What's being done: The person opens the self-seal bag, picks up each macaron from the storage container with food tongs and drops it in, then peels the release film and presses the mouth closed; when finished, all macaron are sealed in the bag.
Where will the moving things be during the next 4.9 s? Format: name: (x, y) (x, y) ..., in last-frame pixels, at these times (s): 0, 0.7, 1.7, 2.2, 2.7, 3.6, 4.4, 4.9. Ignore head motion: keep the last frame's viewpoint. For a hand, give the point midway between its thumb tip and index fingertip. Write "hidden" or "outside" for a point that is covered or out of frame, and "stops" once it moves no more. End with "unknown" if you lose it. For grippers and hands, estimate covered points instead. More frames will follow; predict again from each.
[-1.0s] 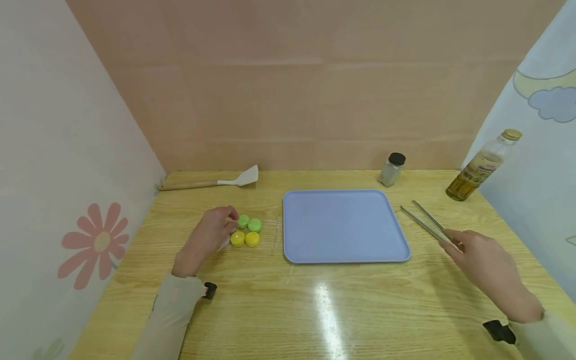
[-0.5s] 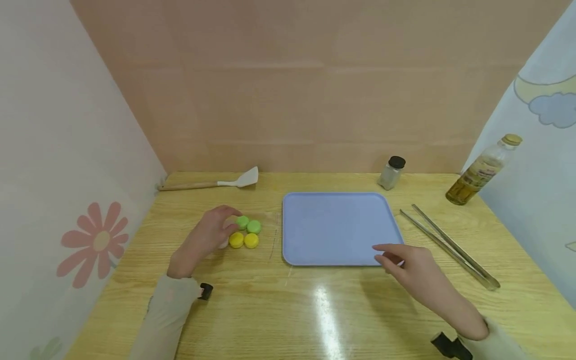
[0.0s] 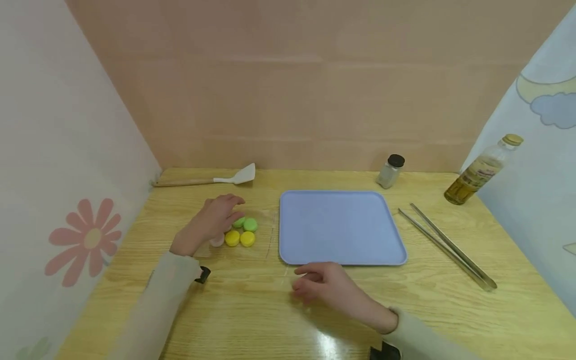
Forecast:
clear self-seal bag of macarons: (244, 233) (244, 234) (245, 230) (260, 221) (286, 225) (317, 256) (320, 253) (320, 251)
left hand: (245, 210) (264, 209) (254, 201) (247, 194) (252, 204) (284, 238) (301, 236) (298, 234)
right hand: (299, 281) (254, 268) (253, 256) (289, 239) (323, 225) (352, 247) (359, 237) (361, 236)

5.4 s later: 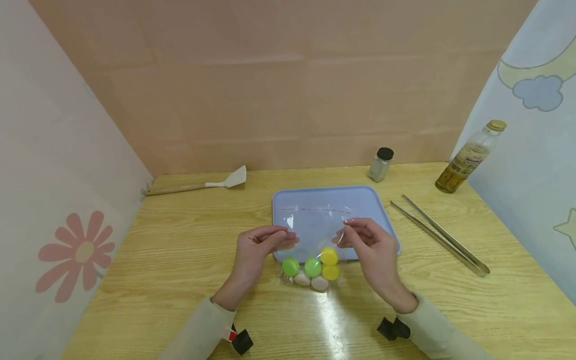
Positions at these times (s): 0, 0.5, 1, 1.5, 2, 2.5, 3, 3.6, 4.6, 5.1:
clear self-seal bag of macarons: (312, 248) (312, 248) (308, 248) (303, 259) (303, 262) (303, 261) (303, 261) (303, 261) (303, 260) (307, 258)
thin release film strip: (315, 209) (315, 210) (306, 211) hidden hidden hidden hidden hidden hidden (298, 220)
left hand: (291, 234) (290, 234) (291, 234) (293, 235) (295, 236) (295, 236) (296, 237) (296, 237) (298, 242) (300, 242)
right hand: (351, 229) (352, 227) (356, 212) (298, 223) (291, 221) (289, 223) (291, 224) (292, 226) (301, 220) (306, 220)

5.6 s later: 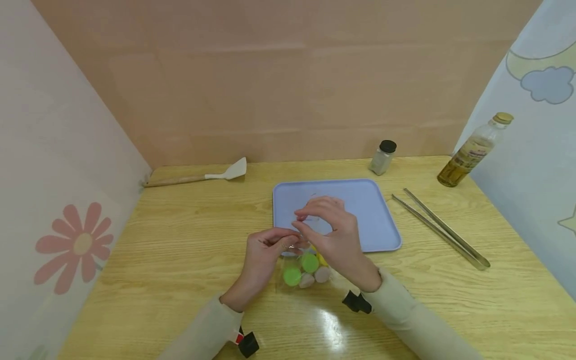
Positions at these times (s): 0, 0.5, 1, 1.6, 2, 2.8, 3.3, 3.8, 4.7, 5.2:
clear self-seal bag of macarons: (304, 257) (305, 257) (305, 256) (309, 250) (311, 250) (311, 250) (312, 251) (314, 250) (307, 249) (307, 248)
thin release film strip: (301, 216) (303, 217) (305, 219) (325, 214) (338, 210) (363, 189) (375, 185) (383, 186) (401, 186) (398, 211)
right hand: (298, 223) (300, 225) (304, 220) (332, 203) (354, 190) (384, 164) (405, 152) (418, 138) (415, 148) (400, 187)

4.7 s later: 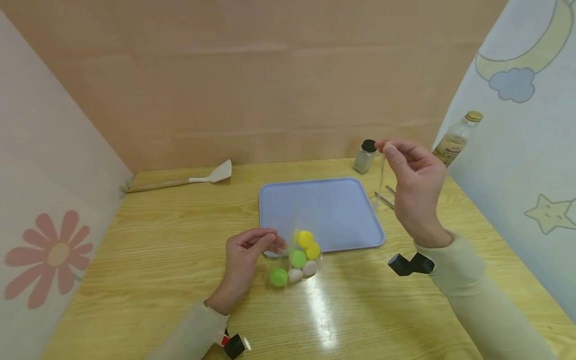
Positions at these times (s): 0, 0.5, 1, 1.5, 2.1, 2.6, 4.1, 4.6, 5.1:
thin release film strip: (380, 182) (379, 207) (390, 229) (394, 235) hidden hidden (399, 238) stops
left hand: (279, 237) (279, 236) (279, 236) (279, 236) (280, 236) (280, 236) (275, 232) (267, 226) (264, 221)
right hand: (392, 146) (381, 184) (389, 201) (392, 213) (404, 211) (436, 203) (318, 210) (323, 211) (325, 212)

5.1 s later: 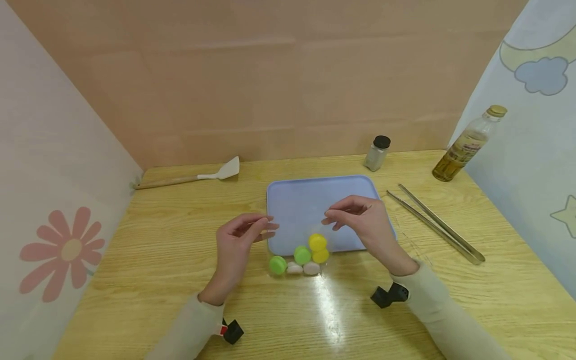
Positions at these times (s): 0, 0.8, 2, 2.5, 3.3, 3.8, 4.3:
left hand: (271, 221) (266, 221) (263, 230) stops
right hand: (334, 213) (340, 212) (346, 226) (345, 225) (346, 225) (341, 224) (340, 223)

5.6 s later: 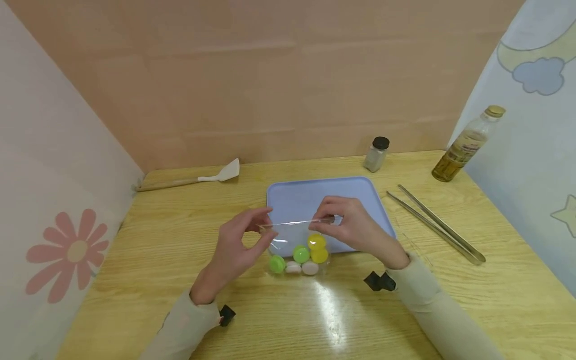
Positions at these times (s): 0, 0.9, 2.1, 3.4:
clear self-seal bag of macarons: (299, 248) (299, 249) (299, 248) (235, 250)
left hand: (280, 225) (297, 233) (271, 240) (199, 236)
right hand: (316, 231) (310, 234) (344, 236) (267, 233)

